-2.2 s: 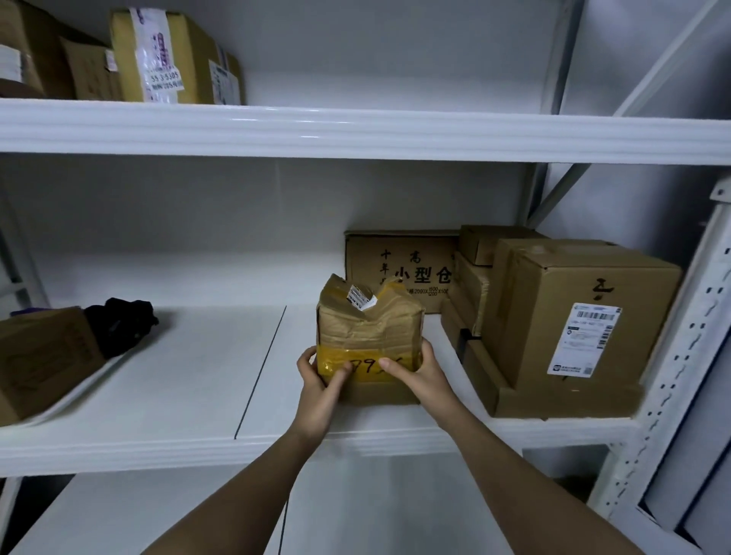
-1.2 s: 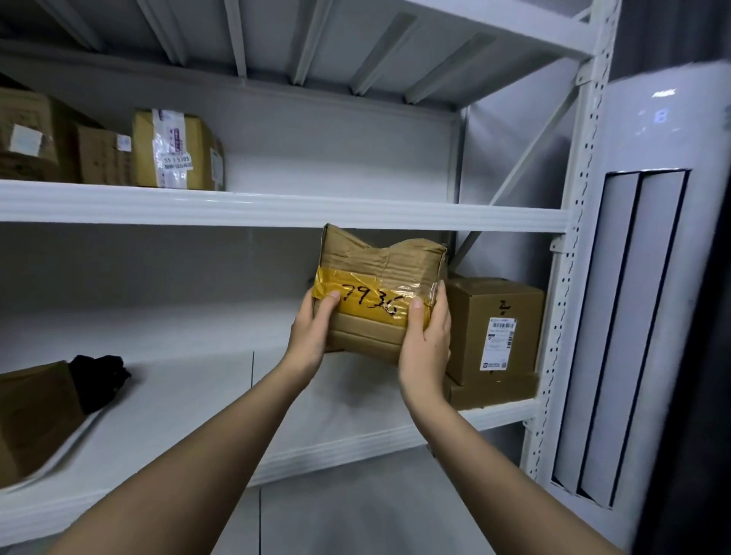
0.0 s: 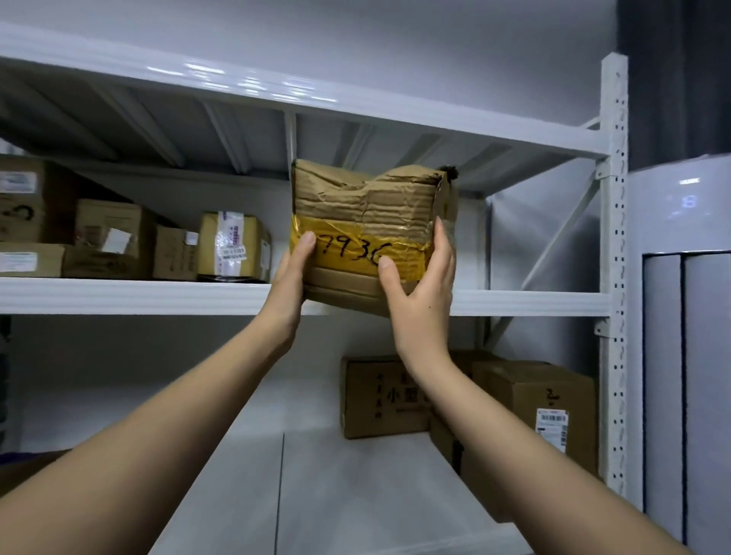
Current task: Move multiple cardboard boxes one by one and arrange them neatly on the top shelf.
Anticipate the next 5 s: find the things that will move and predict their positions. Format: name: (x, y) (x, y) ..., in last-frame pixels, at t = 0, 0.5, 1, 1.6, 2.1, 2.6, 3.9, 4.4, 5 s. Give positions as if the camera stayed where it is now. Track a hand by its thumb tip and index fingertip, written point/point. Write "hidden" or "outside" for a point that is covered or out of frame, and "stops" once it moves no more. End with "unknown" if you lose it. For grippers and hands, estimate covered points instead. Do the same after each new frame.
crumpled cardboard box with yellow tape marked 7936: (370, 238) (324, 231) (308, 242) (294, 249) (296, 249) (293, 250) (288, 243) stops
left hand: (317, 229)/(326, 228) (301, 239)/(280, 223) (294, 246)/(266, 224) (270, 240)/(253, 205) (259, 257)/(252, 226) (259, 260)/(245, 267) (330, 276)/(322, 278) (390, 374)/(382, 356) (500, 417)/(478, 394)
right hand: (385, 254)/(437, 216) (334, 242)/(378, 206) (317, 245)/(342, 232) (301, 254)/(315, 249) (316, 257)/(321, 255) (306, 268)/(321, 273) (376, 277)/(378, 270) (425, 377)/(426, 354) (522, 415)/(524, 387)

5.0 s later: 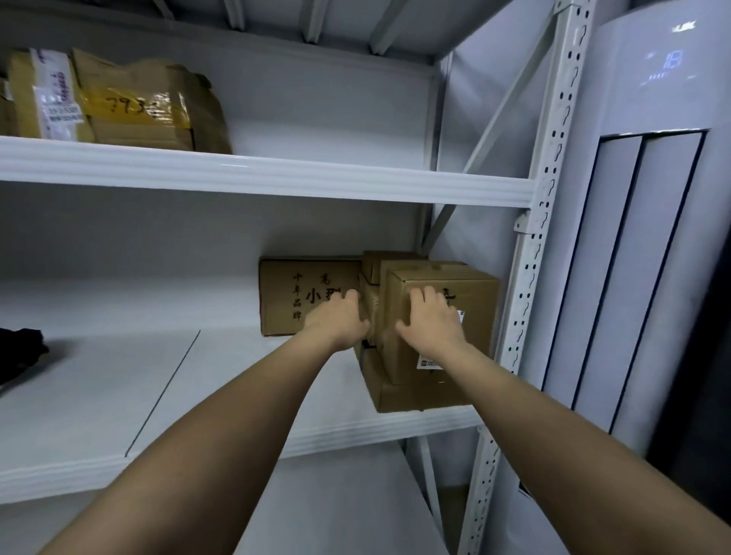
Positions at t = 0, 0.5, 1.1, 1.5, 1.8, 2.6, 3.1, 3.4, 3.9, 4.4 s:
cardboard box labeled 3090: (440, 320) (436, 322) (436, 325) (396, 310) (373, 310) (340, 340) (322, 340) (311, 336) (317, 332) (310, 332)
left hand: (367, 316)/(355, 292) (421, 311)/(409, 266) (428, 309)/(416, 268) (381, 297)/(360, 280) (315, 277)/(317, 298) (289, 315)/(288, 338) (272, 323)/(246, 327) (276, 304)/(251, 308) (297, 299)/(261, 285) (269, 291)/(233, 269)
right hand: (396, 315)/(410, 286) (440, 300)/(451, 265) (472, 266)/(495, 258) (428, 258)/(435, 255) (367, 278)/(370, 254) (372, 278)/(394, 255) (351, 326)/(376, 299) (321, 337)/(332, 295) (305, 349)/(303, 309) (304, 369)/(297, 325)

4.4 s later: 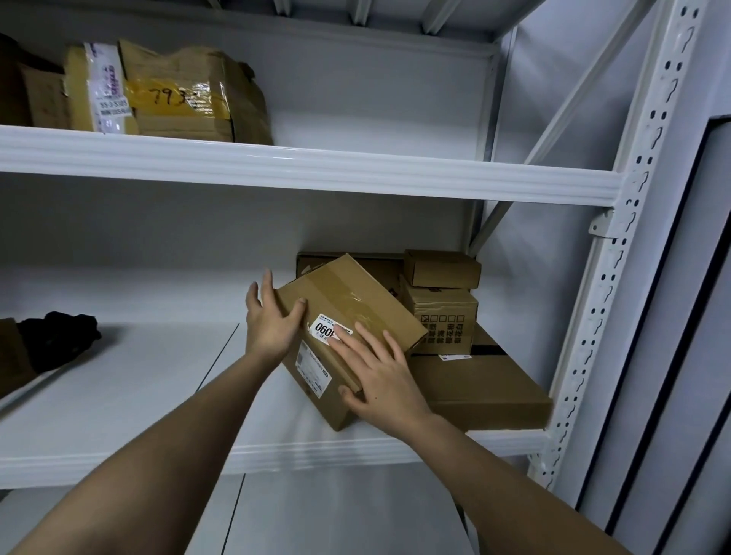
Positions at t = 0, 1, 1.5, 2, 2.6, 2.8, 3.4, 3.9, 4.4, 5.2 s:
cardboard box labeled 3090: (345, 339) (338, 335) (342, 390) (327, 392) (329, 390) (332, 391) (260, 366) (153, 164) outside (284, 70)
left hand: (303, 293)/(267, 268) (298, 286)/(316, 306) (363, 339)/(364, 327) (324, 380)/(318, 356) (270, 376)/(281, 380) (272, 372)/(277, 372) (167, 332)/(133, 282) outside outside (247, 58)/(201, 24)
right hand: (337, 383)/(331, 333) (355, 360)/(373, 346) (338, 425)/(364, 423) (366, 432)/(382, 433) (357, 403)/(382, 378) (363, 402)/(387, 377) (346, 330)/(396, 310) (278, 144)/(422, 108) (238, 8)/outside (320, 67)/(371, 32)

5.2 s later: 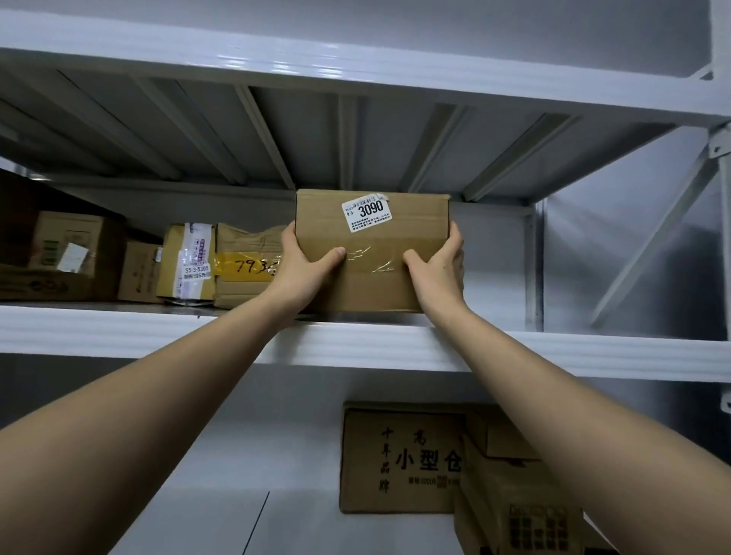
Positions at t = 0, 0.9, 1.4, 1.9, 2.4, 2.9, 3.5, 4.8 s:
cardboard box labeled 3090: (371, 252) (371, 273) (370, 273) (362, 277) (360, 277) (363, 277) (367, 279) (370, 273)
left hand: (341, 245)/(301, 218) (319, 283)/(311, 256) (318, 304)/(310, 283) (305, 307)/(297, 316) (305, 304)/(299, 317) (299, 294)/(282, 272) (299, 297)/(282, 273) (341, 280)/(338, 276)
right hand: (407, 249)/(452, 220) (403, 278)/(425, 264) (405, 306)/(418, 291) (397, 312)/(406, 321) (390, 314)/(403, 321) (388, 287)/(398, 288) (397, 307)/(400, 305) (416, 283)/(418, 290)

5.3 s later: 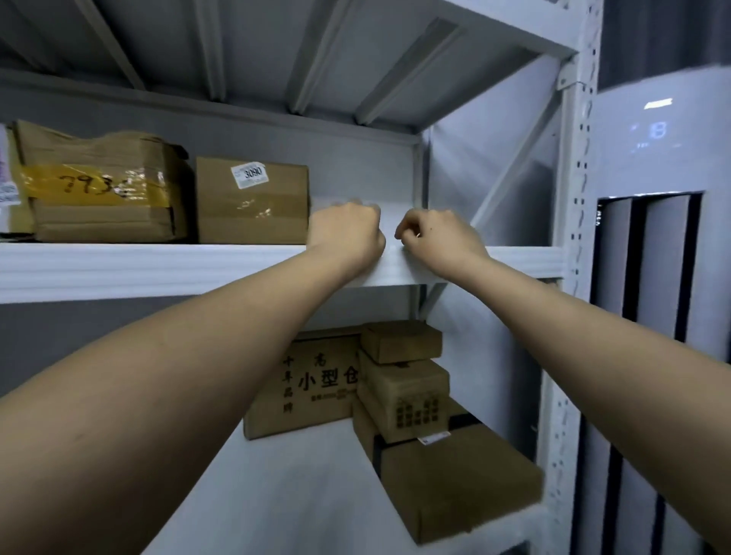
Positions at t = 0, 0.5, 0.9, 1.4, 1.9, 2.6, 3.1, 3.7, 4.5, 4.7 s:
small flat cardboard box labeled 6232: (401, 341) (401, 341) (401, 341) (400, 339) (398, 342) (380, 336) (400, 360) (389, 386) (233, 428) (205, 425)
left hand: (367, 221)/(365, 219) (451, 347)/(449, 300) (410, 366)/(402, 327) (397, 336)/(367, 327) (393, 330)/(371, 336) (355, 331)/(353, 339) (361, 336)/(382, 346) (365, 352)/(335, 373) (177, 375)/(215, 388) (135, 382)/(185, 397)
right hand: (412, 224)/(397, 231) (474, 337)/(463, 316) (441, 352)/(429, 335) (425, 328)/(436, 319) (422, 325)/(426, 332) (407, 342)/(424, 315) (458, 382)/(453, 339) (469, 383)/(452, 352) (258, 386)/(280, 372) (228, 382)/(261, 352)

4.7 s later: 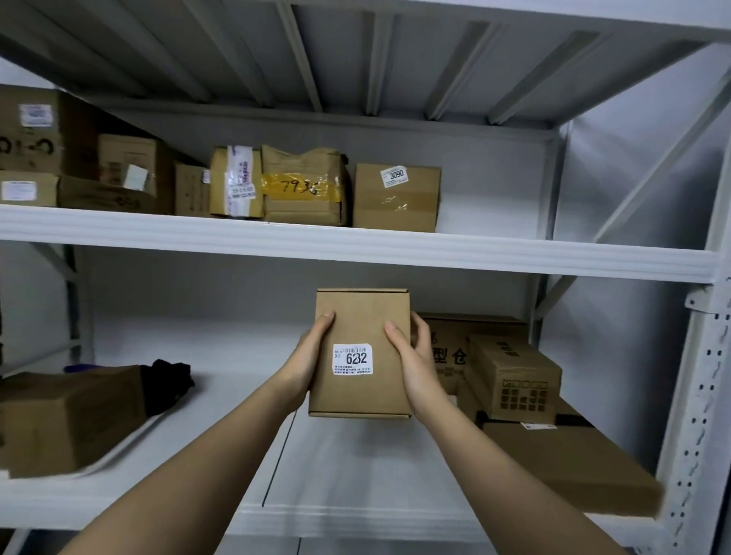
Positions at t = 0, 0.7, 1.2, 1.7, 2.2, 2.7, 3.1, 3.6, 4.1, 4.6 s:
small flat cardboard box labeled 6232: (361, 352) (291, 297) (164, 203) (145, 159) (148, 162) (146, 186) (140, 193) (122, 192) (126, 193) (130, 193)
left hand: (334, 311)/(355, 328) (243, 240)/(265, 257) (104, 132)/(146, 175) (92, 144)/(105, 131) (105, 137)/(104, 116) (118, 153)/(131, 167) (126, 160)/(136, 171) (66, 154)/(67, 173) (61, 157)/(57, 178) (87, 152)/(96, 155)
right hand: (385, 321)/(403, 308) (319, 281)/(354, 233) (184, 185)/(236, 158) (177, 142)/(213, 140) (155, 133)/(185, 154) (169, 165)/(171, 176) (160, 173)/(157, 186) (136, 184)/(155, 181) (159, 195)/(175, 172) (166, 173)/(174, 171)

